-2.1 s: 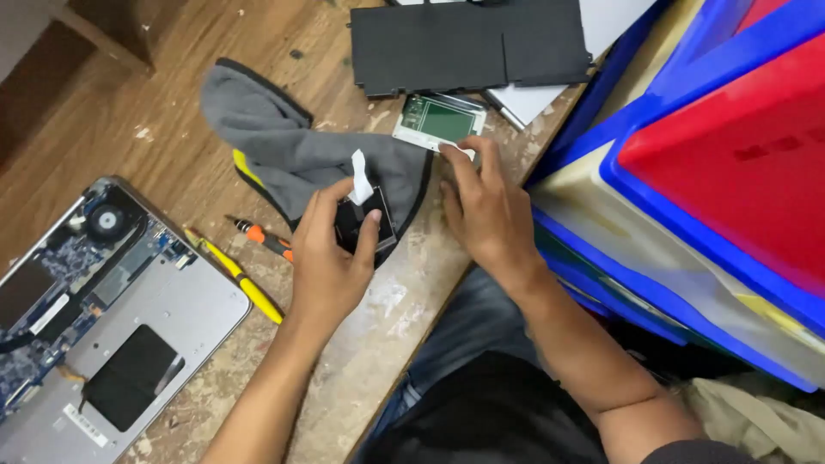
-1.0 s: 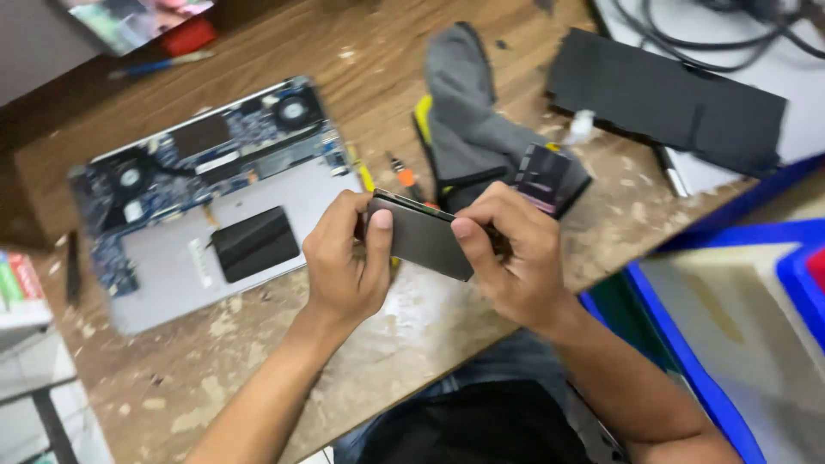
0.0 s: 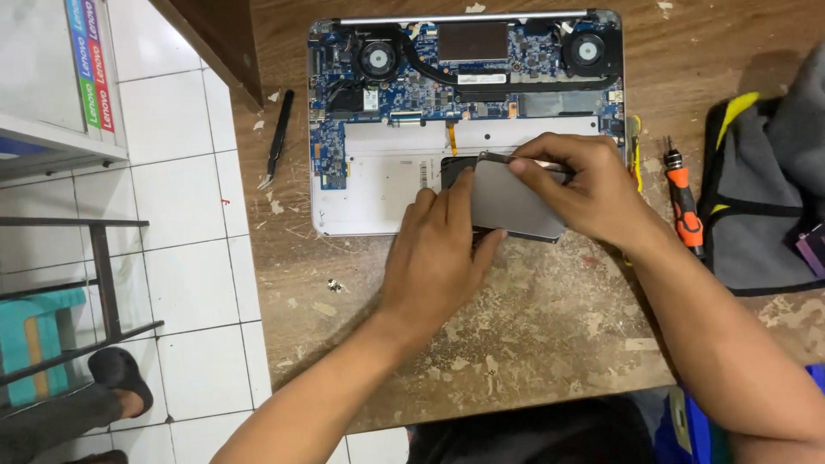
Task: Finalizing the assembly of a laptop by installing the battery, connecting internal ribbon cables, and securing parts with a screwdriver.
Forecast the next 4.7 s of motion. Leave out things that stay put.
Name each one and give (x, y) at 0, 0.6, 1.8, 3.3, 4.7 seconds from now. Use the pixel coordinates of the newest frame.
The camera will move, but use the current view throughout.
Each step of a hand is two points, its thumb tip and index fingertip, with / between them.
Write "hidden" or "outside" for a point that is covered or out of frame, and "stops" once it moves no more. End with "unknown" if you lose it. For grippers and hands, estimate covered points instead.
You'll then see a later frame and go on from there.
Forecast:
touchpad with green circuit board: (516, 198) (528, 183) (497, 217) (591, 202) (438, 248)
orange and black screwdriver: (683, 202) (683, 202) (683, 202) (576, 172) (385, 263)
left hand: (497, 232)/(469, 173) (456, 215)/(453, 187) (434, 173)/(441, 169) (585, 248)/(592, 202) (350, 303)/(324, 278)
right hand: (512, 160)/(507, 165) (552, 137)/(534, 143) (488, 252)/(487, 241) (587, 204)/(604, 195) (381, 267)/(375, 239)

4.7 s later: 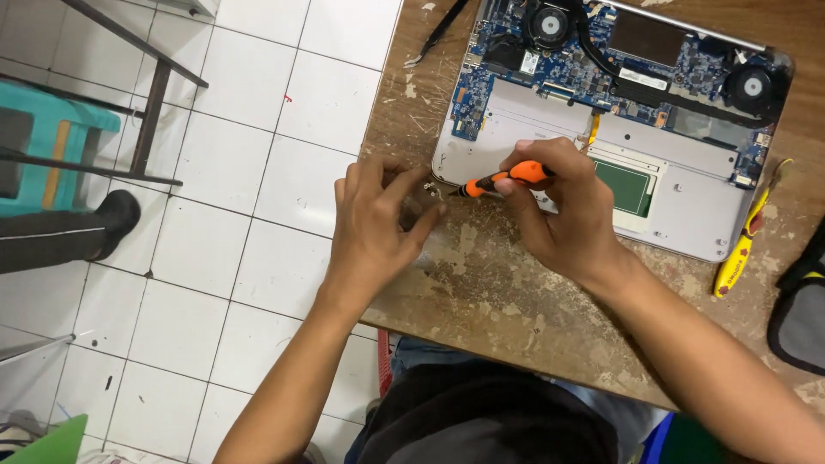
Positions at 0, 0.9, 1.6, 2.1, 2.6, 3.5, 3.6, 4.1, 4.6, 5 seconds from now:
orange and black screwdriver: (505, 179) (528, 178) (515, 160) (515, 155) (519, 149) (513, 150) (515, 149) (538, 153) (575, 166) (651, 172)
tiny screw: hidden hidden hidden (441, 192) (444, 194) (439, 181) (440, 182) (466, 199) (489, 193) (533, 182)
left hand: (441, 209)/(426, 175) (439, 225)/(430, 196) (441, 219)/(429, 195) (444, 214)/(430, 195) (451, 205)/(438, 197) (435, 198)/(428, 177) (433, 194)/(429, 179) (470, 205)/(464, 187) (500, 193)/(498, 186) (542, 190)/(545, 186)
right hand: (503, 180)/(521, 146) (529, 183)/(559, 151) (518, 167)/(550, 132) (520, 157)/(548, 121) (530, 147)/(556, 116) (519, 153)/(540, 120) (523, 151)/(546, 118) (549, 136)/(561, 111) (588, 151)/(602, 131) (651, 159)/(673, 142)

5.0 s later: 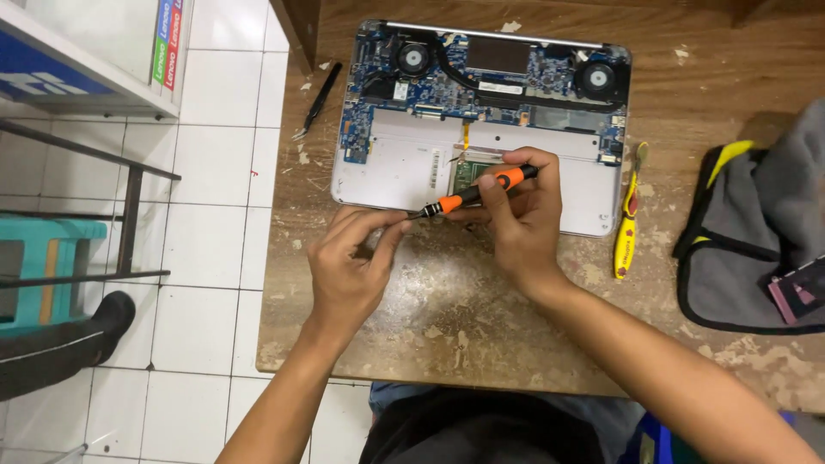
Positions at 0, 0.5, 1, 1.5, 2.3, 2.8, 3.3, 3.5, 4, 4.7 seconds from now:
orange and black screwdriver: (474, 192) (553, 167) (498, 179) (472, 186) (517, 171) (516, 172) (518, 175) (510, 181) (502, 186) (504, 183)
tiny screw: (409, 217) (469, 189) (450, 209) hidden hidden hidden hidden hidden hidden hidden
left hand: (406, 224)/(406, 220) (488, 204)/(479, 175) (445, 235)/(445, 210) (441, 234)/(442, 211) (452, 216)/(443, 204) (456, 220)/(447, 207) (454, 217)/(450, 209) (453, 218)/(450, 212) (459, 218)/(453, 213) (455, 224)/(446, 205)
right hand: (492, 177)/(512, 158) (545, 169)/(600, 128) (477, 194)/(521, 130) (465, 199)/(482, 143) (501, 182)/(560, 131) (499, 184)/(558, 133) (498, 188)/(562, 137) (494, 197)/(550, 143) (485, 202)/(533, 152) (490, 195)/(550, 138)

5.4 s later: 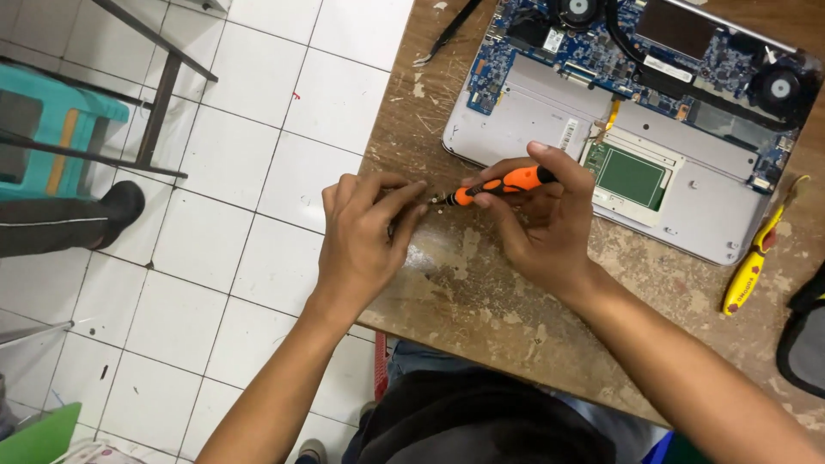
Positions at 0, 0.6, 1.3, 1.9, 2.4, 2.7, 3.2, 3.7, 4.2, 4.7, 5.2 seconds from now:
orange and black screwdriver: (496, 186) (521, 170) (524, 167) (501, 177) (530, 161) (561, 168) (637, 199) (655, 208) (671, 174) (619, 178) (623, 177)
tiny screw: hidden hidden (436, 208) (436, 208) (450, 203) (466, 205) (523, 207) (569, 203) (578, 192) hidden hidden
left hand: (427, 207)/(423, 183) (450, 224)/(435, 194) (419, 191)/(426, 180) (415, 214)/(426, 184) (459, 217)/(449, 201) (478, 213)/(468, 204) (527, 216)/(517, 206) (561, 211)/(561, 198) (562, 208)/(575, 183) (558, 204)/(561, 188) (560, 205)/(555, 196)
right hand: (483, 199)/(531, 153) (508, 178)/(567, 126) (507, 177)/(567, 124) (485, 193)/(532, 142) (521, 164)/(578, 110) (548, 172)/(624, 118) (599, 213)/(706, 168) (614, 215)/(707, 179) (625, 191)/(726, 153) (592, 191)/(640, 145) (594, 195)/(651, 141)

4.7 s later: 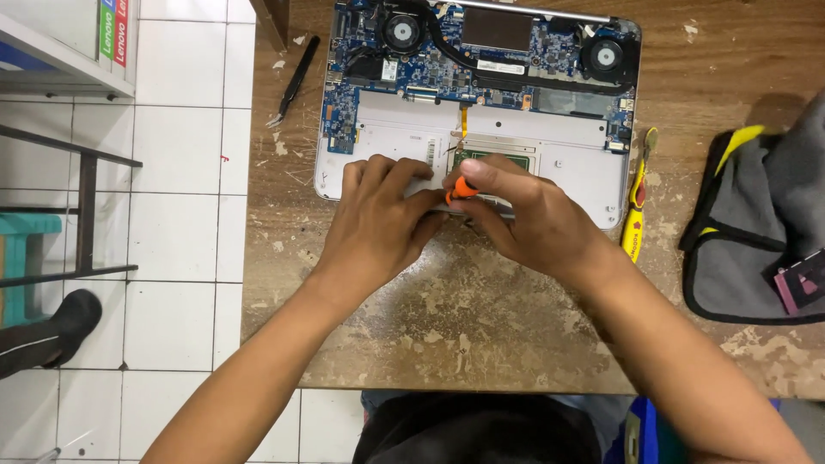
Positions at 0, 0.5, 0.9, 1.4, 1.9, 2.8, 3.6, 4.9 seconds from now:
orange and black screwdriver: (463, 188) (462, 188) (481, 176) (462, 179) (475, 185) (463, 186) (456, 190) (461, 182)
left hand: (439, 217)/(437, 202) (440, 219)/(434, 211) (439, 214)/(431, 212) stops
right hand: (453, 202)/(460, 158) (452, 206)/(462, 155) (460, 194)/(491, 144) (432, 202)/(452, 145) (460, 202)/(482, 161) (438, 212)/(463, 156) (442, 206)/(451, 161) (436, 208)/(467, 147)

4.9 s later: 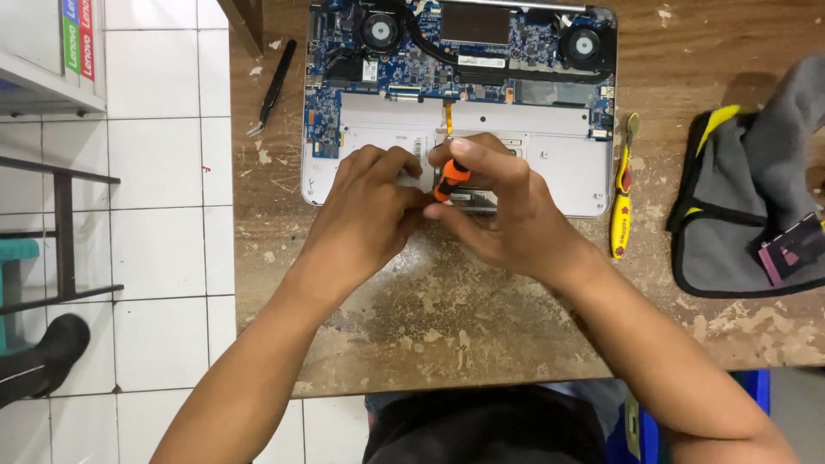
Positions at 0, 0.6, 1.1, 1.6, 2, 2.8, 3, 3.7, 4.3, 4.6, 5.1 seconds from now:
orange and black screwdriver: (450, 178) (489, 152) (477, 165) (470, 171) (465, 175) (450, 177) (455, 177) (474, 166) (515, 131) (501, 141) (492, 159)
left hand: (422, 218)/(419, 213) (425, 209)/(432, 198) (427, 214)/(431, 197) (419, 193)/(426, 172) (420, 203)/(429, 187) (418, 214)/(425, 200) (419, 216)/(422, 197) (415, 213)/(437, 190) (434, 219)/(433, 193) (435, 228)/(428, 207) (425, 244)/(410, 231)
right hand: (426, 206)/(453, 142) (471, 180)/(524, 118) (464, 190)/(504, 133) (425, 207)/(429, 184) (437, 198)/(474, 143) (424, 208)/(460, 148) (430, 201)/(461, 148) (457, 192)/(498, 137) (489, 151)/(571, 70) (478, 162)/(547, 82) (465, 186)/(542, 99)

